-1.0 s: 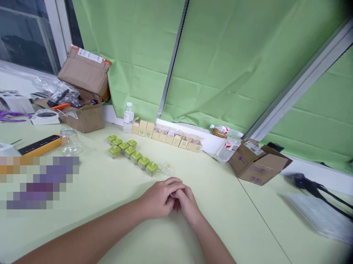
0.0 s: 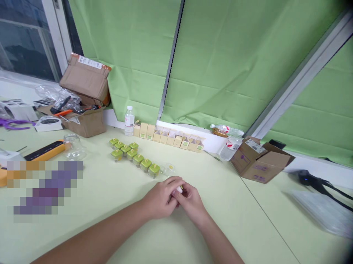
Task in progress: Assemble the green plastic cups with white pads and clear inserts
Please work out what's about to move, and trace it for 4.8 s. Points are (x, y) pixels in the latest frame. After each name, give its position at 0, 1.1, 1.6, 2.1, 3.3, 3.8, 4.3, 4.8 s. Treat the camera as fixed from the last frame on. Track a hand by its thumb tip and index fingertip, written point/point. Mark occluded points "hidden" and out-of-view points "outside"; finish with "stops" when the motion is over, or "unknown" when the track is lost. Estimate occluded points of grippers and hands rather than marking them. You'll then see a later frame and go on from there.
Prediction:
green plastic cup: hidden (177, 192) (172, 181) (174, 183) (176, 188) (176, 188) (175, 189) (172, 186)
small white pad piece: (179, 189) (182, 191) (185, 182) (184, 183) (183, 184) (183, 183) (182, 183) (180, 183)
left hand: (174, 197)/(188, 186) (174, 200)/(189, 187) (174, 190)/(179, 175) (179, 192)/(181, 178) (180, 196)/(184, 184) (180, 198)/(185, 184) (175, 197)/(186, 184) (172, 193)/(182, 180)
right hand: (172, 189)/(172, 187) (179, 195)/(175, 190) (183, 185)/(183, 178) (183, 191)/(181, 177) (181, 189)/(178, 178) (182, 191)/(177, 178) stops

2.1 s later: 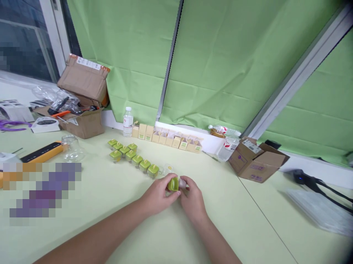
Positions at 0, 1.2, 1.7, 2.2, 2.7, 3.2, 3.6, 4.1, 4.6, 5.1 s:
left hand: (178, 193)/(180, 179) (179, 197)/(183, 184) (179, 198)/(184, 185) (174, 197)/(185, 184) (171, 194)/(181, 180) (172, 189)/(177, 175) (175, 186)/(175, 173) (174, 192)/(182, 175) (174, 179)/(175, 181) (174, 183)/(175, 188)
right hand: (182, 191)/(180, 178) (180, 190)/(177, 178) (180, 192)/(176, 179) (180, 189)/(176, 180) (180, 189)/(175, 181) (180, 187)/(178, 179) (185, 182)/(182, 176) (179, 184)/(176, 182) stops

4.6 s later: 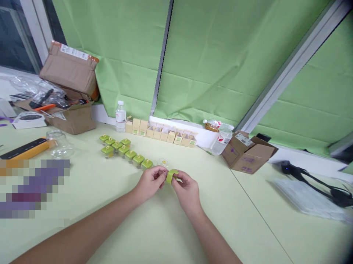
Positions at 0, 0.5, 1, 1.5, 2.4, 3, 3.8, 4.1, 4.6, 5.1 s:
green plastic cup: (172, 176) (172, 178) (170, 180) (172, 178) (164, 175) (165, 182) stops
thin white stick: hidden hidden hidden hidden hidden (181, 182) (185, 177) stops
left hand: (168, 173)/(169, 175) (168, 176)/(169, 181) (168, 176)/(170, 181) (168, 186)/(174, 170) (165, 181)/(170, 168) (166, 188)/(170, 177) (165, 187)/(169, 173) stops
right hand: (171, 177)/(170, 175) (171, 179)/(170, 177) (171, 180)/(171, 180) (173, 180)/(172, 180) (182, 172)/(181, 172) (177, 179)/(174, 176) (190, 172)/(188, 169) (186, 174)/(182, 171) (185, 178)/(181, 173) (189, 180)/(185, 174)

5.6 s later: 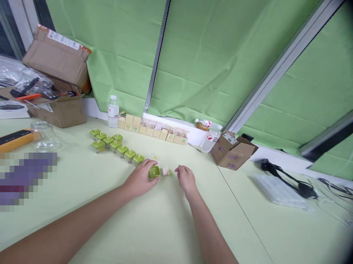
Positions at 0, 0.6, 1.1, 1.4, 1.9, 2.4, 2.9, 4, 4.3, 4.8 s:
small yellow loop: (169, 173) (169, 173) (169, 173) (169, 173) (169, 173) (168, 174) (169, 175) (169, 177) (169, 177) (179, 168)
left hand: (156, 176)/(158, 165) (154, 165)/(155, 163) (129, 150)/(120, 159) (137, 158)/(125, 166) (144, 162)/(132, 170) (144, 163)/(142, 171) (146, 165)/(138, 173) (147, 167)/(137, 173) (147, 167)/(138, 174) (147, 168)/(141, 175)
right hand: (180, 168)/(175, 172) (178, 173)/(176, 178) (180, 172)/(178, 176) (182, 167)/(178, 170) (177, 171)/(175, 174) (169, 179)/(170, 176) (168, 179)/(170, 179) (168, 179)/(171, 182) (169, 179)/(173, 183) (177, 170)/(182, 176)

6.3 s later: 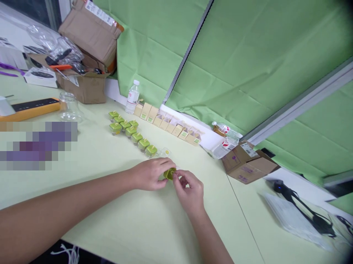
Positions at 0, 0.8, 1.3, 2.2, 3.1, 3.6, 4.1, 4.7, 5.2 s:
green plastic cup: (170, 174) (167, 168) (166, 168) (166, 168) (163, 170) stops
left hand: (165, 179)/(176, 173) (164, 174)/(172, 165) (163, 174)/(171, 165) (163, 174)/(171, 164) (162, 176)/(168, 167) stops
right hand: (176, 175)/(174, 174) (181, 166)/(181, 168) (191, 167)/(187, 167) (190, 168)/(186, 169) (187, 170)/(184, 170) (186, 170)/(184, 169) (179, 171)/(178, 167) (182, 171)/(182, 169) (181, 171)/(181, 169)

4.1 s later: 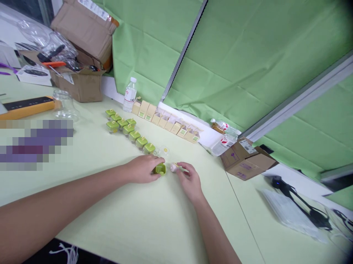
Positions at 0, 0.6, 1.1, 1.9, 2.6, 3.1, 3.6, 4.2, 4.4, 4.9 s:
right hand: (177, 168)/(176, 164) (180, 168)/(180, 166) (179, 168)/(179, 166) (180, 170)/(179, 165) (173, 169)/(176, 158) (169, 171)/(172, 157) (167, 171)/(170, 158) (179, 164)/(182, 156) (182, 163)/(182, 162) (178, 165)/(179, 160)

